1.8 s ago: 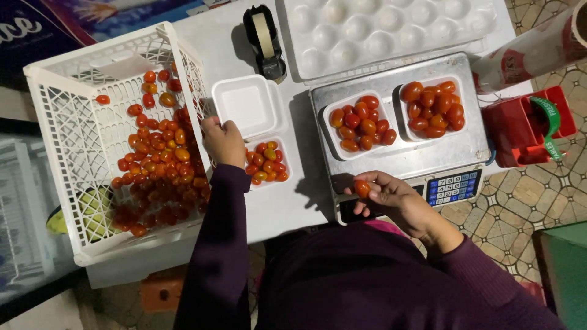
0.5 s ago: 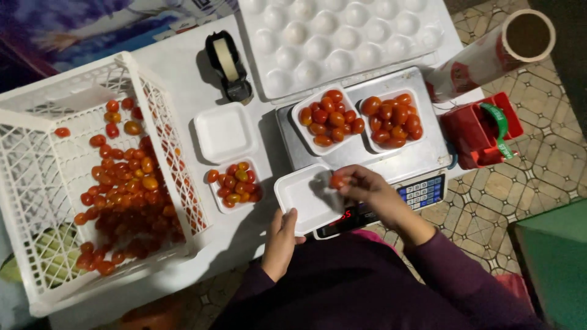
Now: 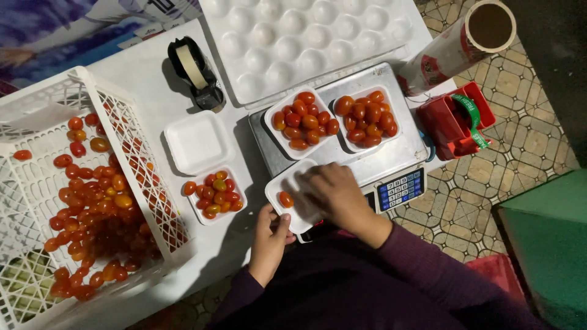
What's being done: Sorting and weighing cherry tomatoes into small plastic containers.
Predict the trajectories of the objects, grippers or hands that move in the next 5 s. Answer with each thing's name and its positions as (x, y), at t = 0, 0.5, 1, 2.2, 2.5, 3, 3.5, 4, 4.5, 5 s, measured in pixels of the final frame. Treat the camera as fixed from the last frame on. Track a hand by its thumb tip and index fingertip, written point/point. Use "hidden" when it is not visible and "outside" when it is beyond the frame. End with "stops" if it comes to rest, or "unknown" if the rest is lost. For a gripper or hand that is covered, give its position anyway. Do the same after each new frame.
cherry tomato: hidden hidden (376, 163) (301, 187) stops
cherry tomato: (344, 105) (344, 105) (344, 105) (344, 105) (344, 105) (344, 105) (348, 102) (349, 159) (312, 177) (312, 177)
left hand: (287, 215)/(280, 204) (289, 215)/(274, 199) (286, 216)/(268, 198) (296, 204)/(282, 191) (296, 208)/(281, 192) (290, 206)/(279, 187) stops
right hand: (311, 191)/(309, 174) (371, 150)/(378, 142) (382, 172)/(388, 158) (310, 195)/(301, 182) (301, 189)/(299, 188) (334, 143)/(330, 127) (351, 113)/(345, 91) (362, 148)/(345, 145) (311, 183)/(314, 174) (362, 133)/(362, 112)

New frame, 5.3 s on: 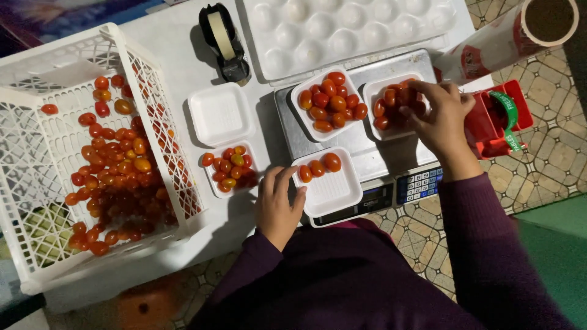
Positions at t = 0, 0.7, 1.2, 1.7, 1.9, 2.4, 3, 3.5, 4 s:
cherry tomato: hidden (364, 157) (332, 179) (322, 199) (316, 194) (311, 185) stops
cherry tomato: hidden hidden hidden hidden hidden hidden hidden (418, 114) (331, 181)
left hand: (303, 188)/(295, 167) (303, 193)/(293, 171) (304, 194)/(300, 178) (324, 203)/(319, 188) (308, 197)/(300, 179) (298, 200)/(297, 181) (295, 200)/(292, 180) (297, 195)/(295, 178) (319, 200)/(310, 178)
right hand: (408, 110)/(411, 84) (376, 165)/(360, 145) (343, 178)/(326, 182) (321, 212)/(323, 190) (318, 202)/(321, 189) (306, 189)/(322, 184) (404, 114)/(422, 98) (434, 114)/(420, 109) (333, 192)/(335, 184)

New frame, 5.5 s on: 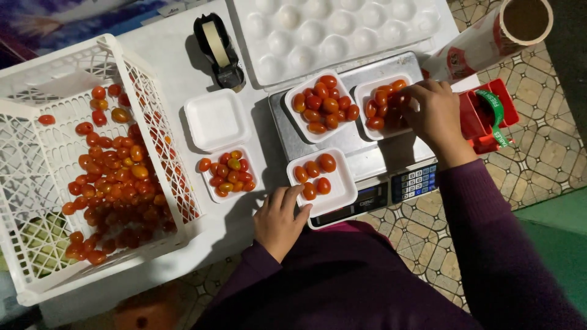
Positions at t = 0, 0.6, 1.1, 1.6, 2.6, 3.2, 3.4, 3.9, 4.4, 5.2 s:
cherry tomato: hidden (413, 121) (361, 166) (336, 181) stops
orange cherry tomato: (396, 117) (396, 117) (396, 117) (396, 117) hidden (388, 153) (364, 177) (341, 190) (316, 203) (320, 204)
left hand: (309, 204)/(301, 187) (309, 200)/(304, 186) (321, 201)/(317, 184) (325, 192)/(319, 180) (338, 194)/(332, 177) (336, 191)/(331, 176) (336, 191)/(331, 175) (291, 199)/(285, 185) (313, 216)/(305, 202) (308, 210)/(298, 197)
right hand: (406, 108)/(403, 95) (426, 116)/(410, 109) (358, 178)/(357, 158) (342, 194)/(337, 174) (394, 133)/(394, 109) (397, 160)/(386, 138) (367, 189)/(361, 168) (324, 222)/(319, 216) (323, 212)/(322, 212) (404, 122)/(406, 107)

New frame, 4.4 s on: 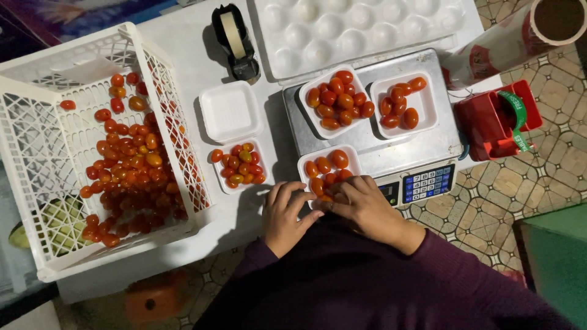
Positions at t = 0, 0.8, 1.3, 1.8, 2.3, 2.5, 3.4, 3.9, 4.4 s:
cherry tomato: (411, 117) (420, 112) (407, 146) (405, 152) (374, 175) (363, 193) (346, 194) (350, 192) (350, 192)
left hand: (321, 211)/(314, 197) (317, 204)/(308, 191) (322, 203)/(314, 190) (320, 205)/(313, 193) (322, 210)/(315, 198) (325, 210)/(318, 198) (335, 209)/(328, 194) (327, 212)/(312, 185) (328, 210)/(315, 184)
right hand: (332, 207)/(331, 207) (419, 120)/(423, 105) (418, 152)/(399, 138) (417, 153)/(393, 147) (380, 180)/(377, 168) (365, 197)/(362, 188) (352, 193)/(360, 185) (401, 108)/(410, 99) (439, 127)/(430, 116)

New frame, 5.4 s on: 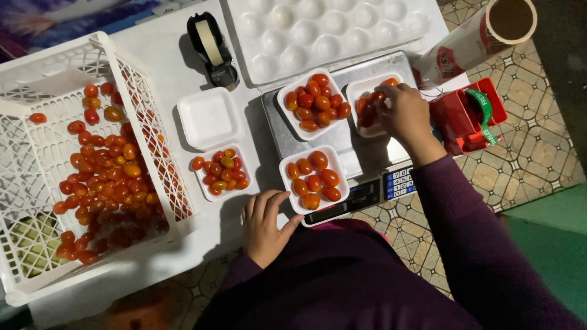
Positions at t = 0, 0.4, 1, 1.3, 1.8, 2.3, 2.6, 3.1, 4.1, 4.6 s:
orange-red cherry tomato: hidden hidden (373, 153) (358, 173) (319, 206) (315, 203) hidden hidden (305, 178) (305, 178)
oblong cherry tomato: (360, 105) (360, 105) (360, 105) (360, 105) (360, 105) (360, 105) (360, 105) (360, 105) (377, 127) (346, 155)
left hand: (302, 217)/(288, 195) (300, 215)/(288, 195) (304, 207)/(294, 189) (301, 206)/(289, 190) (328, 219)/(322, 193) (312, 217)/(302, 202) (287, 203)/(286, 198) (285, 203)/(285, 197) (292, 202)/(292, 197) (290, 204)/(290, 198)
right hand: (377, 107)/(377, 93) (374, 96)/(381, 84) (385, 154)/(364, 145) (364, 184)/(354, 162) (329, 210)/(328, 202) (319, 212)/(314, 192) (310, 193)/(301, 169) (319, 169)/(312, 148) (384, 125)/(378, 113) (353, 158)/(345, 146)

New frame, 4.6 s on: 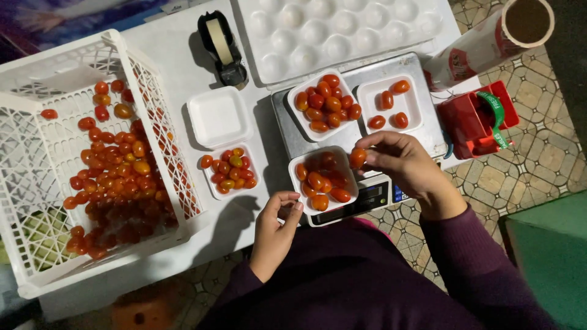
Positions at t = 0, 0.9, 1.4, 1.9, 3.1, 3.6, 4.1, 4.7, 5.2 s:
white foam tray: (324, 181) (324, 181) (324, 181) (324, 181) (324, 181) (324, 181) (325, 182) (364, 123) (372, 128)
white foam tray heaped with tomatoes: (323, 105) (323, 105) (323, 105) (321, 103) (228, 204) (213, 221) (231, 194) (245, 209) (270, 252)
white foam tray with tomatoes: (389, 107) (389, 107) (401, 105) (426, 125) (233, 106) (218, 118) stops
cherry tomato: (301, 171) (301, 171) (301, 171) (301, 171) (301, 171) (301, 171) (301, 171) (343, 114) (350, 119)
cherry tomato: (312, 165) (312, 165) (312, 165) (312, 165) (312, 165) (312, 165) (312, 165) (354, 108) (361, 114)
cherry tomato: (327, 160) (327, 160) (327, 160) (327, 160) (327, 160) (327, 160) (327, 160) (369, 104) (377, 110)
cherry tomato: (308, 189) (308, 189) (308, 189) (308, 189) (308, 189) (308, 189) (308, 189) (349, 131) (357, 137)
cherry tomato: (338, 179) (338, 179) (338, 179) (338, 179) (338, 179) (338, 179) (338, 179) (381, 121) (390, 127)
orange cherry tomato: (319, 202) (319, 202) (319, 202) (319, 202) (319, 202) (319, 202) (319, 202) (359, 144) (369, 147)
cherry tomato: (340, 194) (340, 194) (340, 194) (340, 194) (340, 194) (340, 194) (340, 194) (381, 136) (391, 141)
orange-red cherry tomato: (316, 181) (316, 181) (316, 181) (316, 181) (316, 181) (316, 181) (316, 181) (357, 121) (366, 125)
oblong cherry tomato: (358, 158) (328, 174) (328, 174) (328, 174) (328, 174) (328, 174) (328, 174) (371, 116) (380, 121)
left hand: (300, 205)/(300, 199) (303, 206)/(290, 191) (300, 205)/(290, 187) (296, 123)/(289, 114) (210, 222)/(208, 212) (194, 244)/(190, 237) (208, 219)/(202, 205) (222, 231)/(217, 213) (245, 271)/(236, 249)
right hand: (366, 160)/(357, 149) (383, 136)/(378, 121) (424, 117)/(429, 109) (454, 134)/(455, 130) (272, 101)/(268, 94) (247, 109)/(251, 100) (352, 170)/(350, 169) (392, 113)/(391, 109) (340, 210)/(329, 198)

